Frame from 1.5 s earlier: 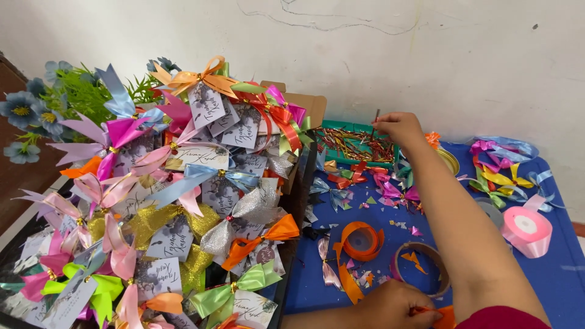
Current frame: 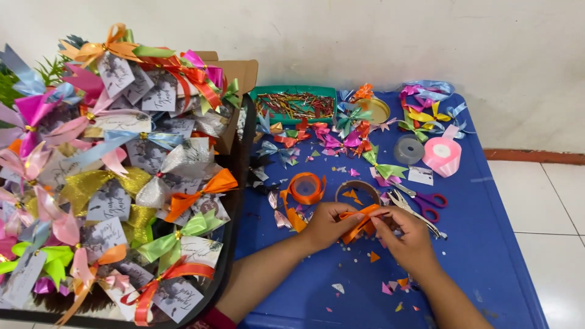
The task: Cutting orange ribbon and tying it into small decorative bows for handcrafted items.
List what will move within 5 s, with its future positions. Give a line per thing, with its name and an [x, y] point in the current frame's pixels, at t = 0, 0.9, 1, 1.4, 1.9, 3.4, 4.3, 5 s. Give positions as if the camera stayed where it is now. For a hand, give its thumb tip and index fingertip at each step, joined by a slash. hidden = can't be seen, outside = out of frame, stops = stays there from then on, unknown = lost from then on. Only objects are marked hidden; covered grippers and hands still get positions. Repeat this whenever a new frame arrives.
orange ribbon bow: [360, 221] [357, 214] [358, 214] [355, 209] [352, 204] [364, 207] [366, 205] [372, 208]
metallic twist tie: hidden [324, 294] [325, 291] [340, 249] [339, 253] [359, 214] [359, 218] [363, 214]
left hand: [359, 218]/[364, 222] [354, 212]/[357, 213] [354, 211]/[357, 213] [350, 205]/[354, 205] [346, 201]/[350, 201] [358, 216]/[359, 215] [357, 212]/[360, 210] [362, 214]/[367, 212]
right hand: [374, 225]/[371, 215] [339, 313]/[333, 292] [335, 296]/[333, 287] [348, 256]/[347, 251] [353, 262]/[353, 257] [368, 228]/[362, 218] [376, 219]/[362, 224] [369, 223]/[365, 220]

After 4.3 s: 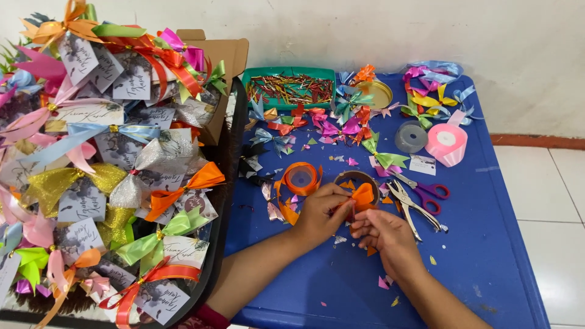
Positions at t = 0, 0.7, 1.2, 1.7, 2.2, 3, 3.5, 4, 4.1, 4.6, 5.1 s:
orange ribbon bow: [360, 197] [367, 200] [368, 201] [364, 201] [365, 201] [364, 206] [364, 209] [371, 215] [371, 219] [379, 240] [375, 248]
metallic twist tie: [353, 210] [357, 206] [359, 205] hidden hidden [356, 204] [356, 206] [361, 212] [362, 216] [371, 237] [375, 243]
left hand: [351, 205]/[354, 202] [356, 207]/[362, 204] [356, 202]/[363, 203] [356, 200]/[363, 198] [356, 200]/[362, 200] [352, 199]/[356, 202] [355, 204]/[361, 210] [355, 208]/[362, 215] [358, 213]/[365, 220] [366, 233]/[371, 241] [368, 243]/[370, 251]
right hand: [371, 212]/[356, 217] [363, 216]/[360, 213] [363, 212]/[364, 212] [368, 211]/[363, 206] [368, 213]/[366, 202] [364, 212]/[364, 209] [366, 213]/[366, 209] [370, 214]/[369, 202] [370, 217]/[370, 202] [377, 226]/[376, 207] [381, 229]/[378, 218]

